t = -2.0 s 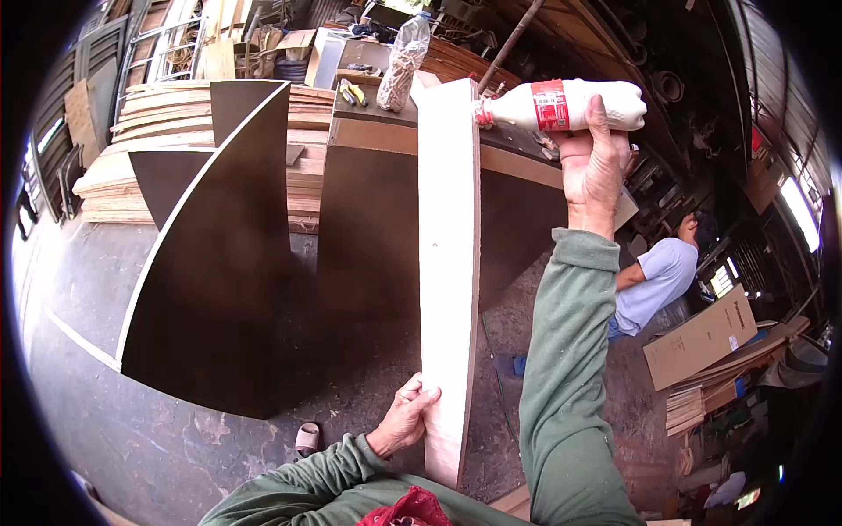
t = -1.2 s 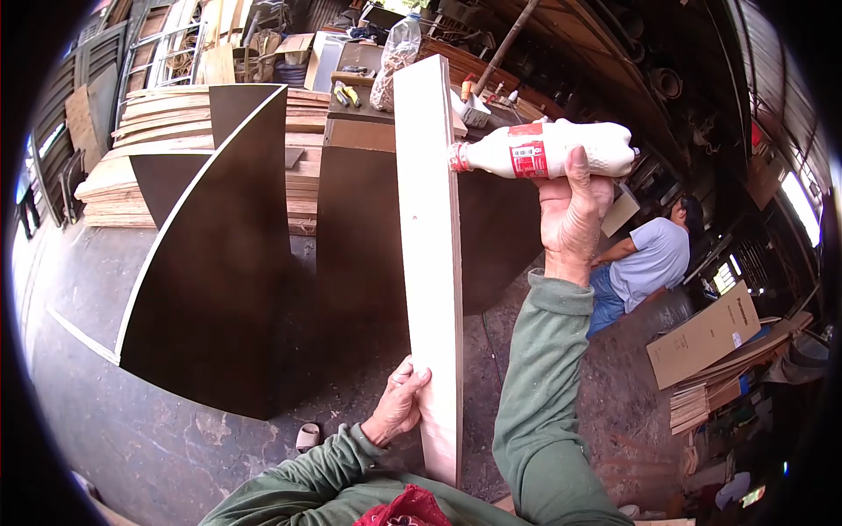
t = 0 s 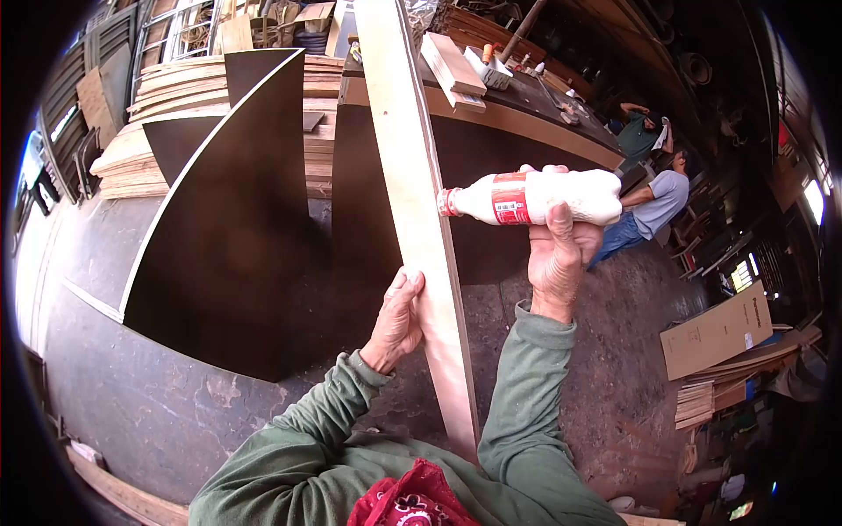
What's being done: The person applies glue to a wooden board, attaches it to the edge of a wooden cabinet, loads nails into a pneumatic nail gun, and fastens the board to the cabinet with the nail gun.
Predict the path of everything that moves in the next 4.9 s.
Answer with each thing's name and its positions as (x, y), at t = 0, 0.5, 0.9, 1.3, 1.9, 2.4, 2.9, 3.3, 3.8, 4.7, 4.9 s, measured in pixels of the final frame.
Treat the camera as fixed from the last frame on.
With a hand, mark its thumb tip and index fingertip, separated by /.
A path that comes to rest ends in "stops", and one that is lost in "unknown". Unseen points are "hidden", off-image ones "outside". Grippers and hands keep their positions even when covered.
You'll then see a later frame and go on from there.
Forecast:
white glue bottle with red label: (530, 199) (543, 306) (547, 369) (556, 375) (562, 396) (574, 417) (582, 427) (587, 429) (584, 429) (556, 280) (577, 165)
long plywood strip: (421, 230) (417, 254) (412, 274) (411, 272) (405, 280) (400, 289) (385, 276) (372, 269) (350, 255) (279, 159) (276, 162)
left hand: (419, 274)/(425, 270) (403, 257)/(410, 253) (378, 249)/(397, 239) (372, 244)/(395, 236) (349, 231)/(372, 223) (333, 231)/(357, 220) (317, 225)/(340, 213) (301, 210)/(323, 197) (284, 190)/(301, 181) (234, 135)/(247, 124) (233, 142)/(244, 130)
right hand: (556, 206)/(571, 168) (555, 271)/(571, 227) (552, 319)/(566, 280) (558, 338)/(567, 301) (563, 375)/(572, 341) (572, 403)/(588, 371) (584, 421)/(598, 392) (590, 427)/(604, 401) (593, 430)/(604, 407) (584, 280)/(590, 272) (596, 167)/(585, 159)

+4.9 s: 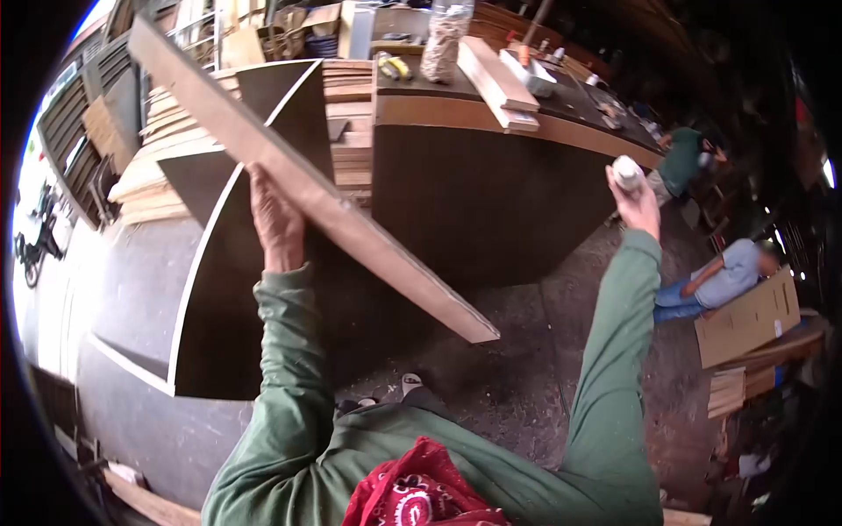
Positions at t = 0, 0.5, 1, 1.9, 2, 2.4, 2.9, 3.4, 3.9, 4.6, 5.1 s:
white glue bottle with red label: (628, 174) (594, 83) (581, 78) stops
long plywood strip: (303, 187) (315, 202) (327, 186) (306, 193) (300, 200) (310, 178) (245, 204) (146, 386) (85, 267) (228, 129) (235, 133)
left hand: (252, 170)/(263, 155) (262, 183)/(277, 169) (277, 179)/(284, 163) (279, 203)/(285, 185) (273, 208)/(282, 189) (267, 182)/(296, 159) (195, 188)/(186, 159) (265, 468)/(223, 473) (96, 408)/(71, 397) (171, 214)/(168, 202) (187, 193)/(183, 183)
right hand: (640, 168)/(628, 159) (599, 87)/(583, 84) (585, 86)/(572, 85) (607, 86)/(595, 93) (615, 89)/(604, 95) (391, 215)/(367, 191) (287, 274)/(263, 263) (140, 350)/(146, 308) (177, 113)/(199, 24) (248, 98)/(248, 86) (254, 102)/(256, 93)

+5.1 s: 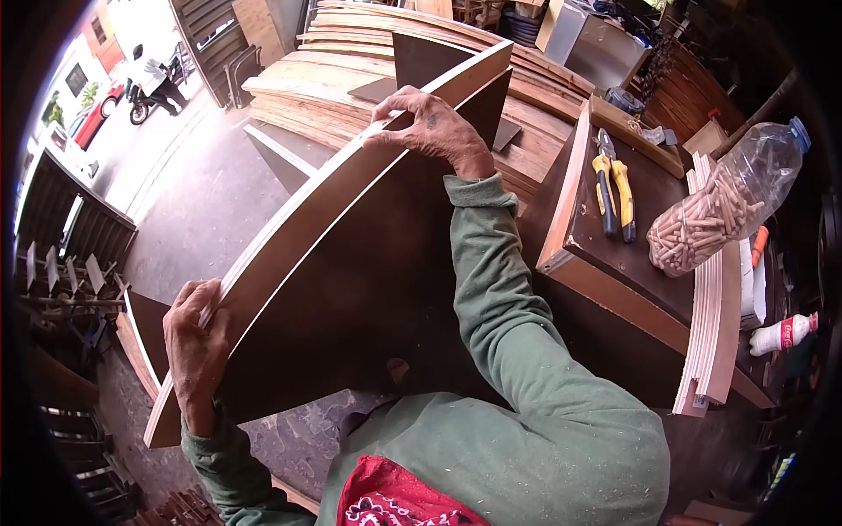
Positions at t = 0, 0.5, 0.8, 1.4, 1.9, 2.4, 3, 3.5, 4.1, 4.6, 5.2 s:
long plywood strip: (313, 213) (317, 211) (311, 216) (293, 232) (260, 273) (209, 348) (192, 372) (188, 379) (205, 346) (263, 274) (338, 199)
left hand: (217, 313)/(216, 286) (224, 309)/(222, 283) (226, 306)/(225, 281) (229, 303)/(229, 280) (228, 305)/(227, 292) (185, 390)/(154, 358) (196, 430)/(179, 411) (194, 431)/(180, 421) (174, 434)/(143, 398) (189, 409)/(166, 372) (205, 348)/(176, 297)
right hand: (367, 149)/(380, 122) (374, 145)/(385, 119) (373, 149)/(383, 122) (369, 152)/(380, 124) (377, 144)/(373, 121) (272, 271)/(254, 246) (230, 340)/(223, 310) (228, 341)/(224, 317) (253, 333)/(236, 297) (305, 360)/(319, 305) (707, 404)/(758, 374)

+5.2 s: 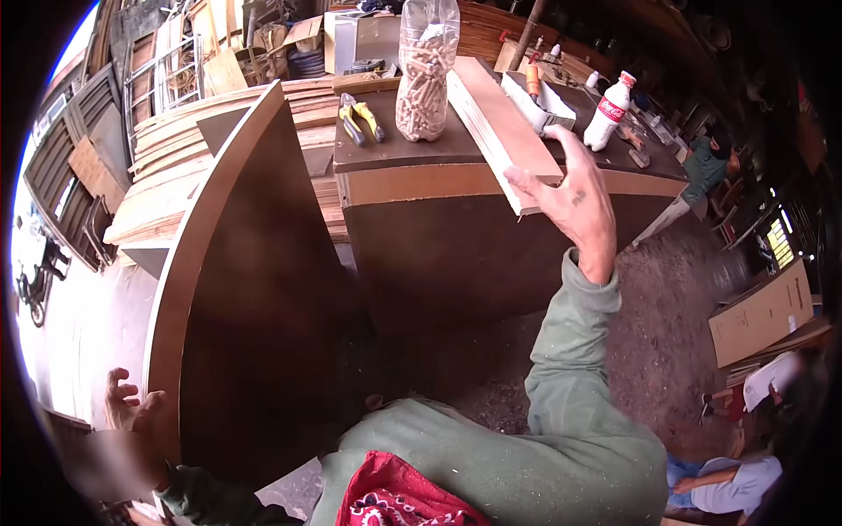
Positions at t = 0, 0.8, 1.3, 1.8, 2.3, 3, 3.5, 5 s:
long plywood strip: (191, 243) (147, 447) stops
short plywood strip: (505, 121) (604, 141) (383, 325) (219, 489) outside (139, 479) (142, 472) (132, 473)
left hand: (153, 403)/(118, 372) (196, 429)/(174, 401) (406, 511)/(399, 461) unknown
right hand: (510, 174)/(552, 127) (653, 253)/(633, 220) (508, 477)/(426, 461) outside outside outside/(183, 521) (191, 521)/(188, 517) (184, 513)/(152, 497)

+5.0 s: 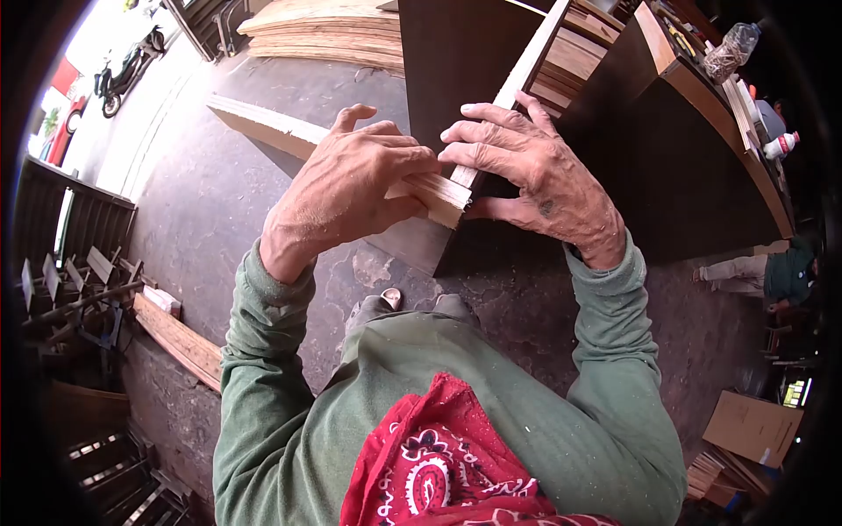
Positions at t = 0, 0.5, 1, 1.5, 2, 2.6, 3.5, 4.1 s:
short plywood strip: (329, 147) (310, 141) (318, 144) (318, 141) (323, 139) (332, 149) stops
left hand: (415, 209)/(432, 167) (406, 212)/(428, 140) (233, 131)/(231, 114) (239, 126)/(240, 107) stops
right hand: (476, 208)/(449, 156) (463, 210)/(442, 156) (458, 220)/(438, 157) (457, 217)/(435, 155) (462, 215)/(437, 152) (461, 214)/(436, 152) (454, 238)/(493, 211) (447, 226)/(464, 222)

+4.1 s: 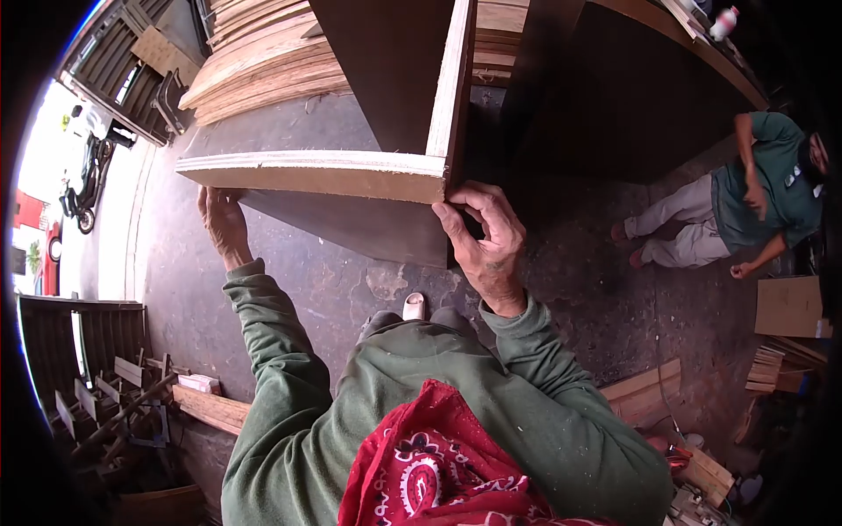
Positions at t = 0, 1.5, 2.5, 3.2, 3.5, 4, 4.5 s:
short plywood strip: (313, 175) (324, 145) (326, 146) (332, 146) (333, 145) (324, 162) (286, 174)
right hand: (439, 207)/(454, 197) (462, 94)/(472, 89) (442, 107)/(450, 101) (444, 104)/(455, 107) (446, 100)/(456, 93) (470, 101)/(464, 97) (445, 102)/(457, 103)

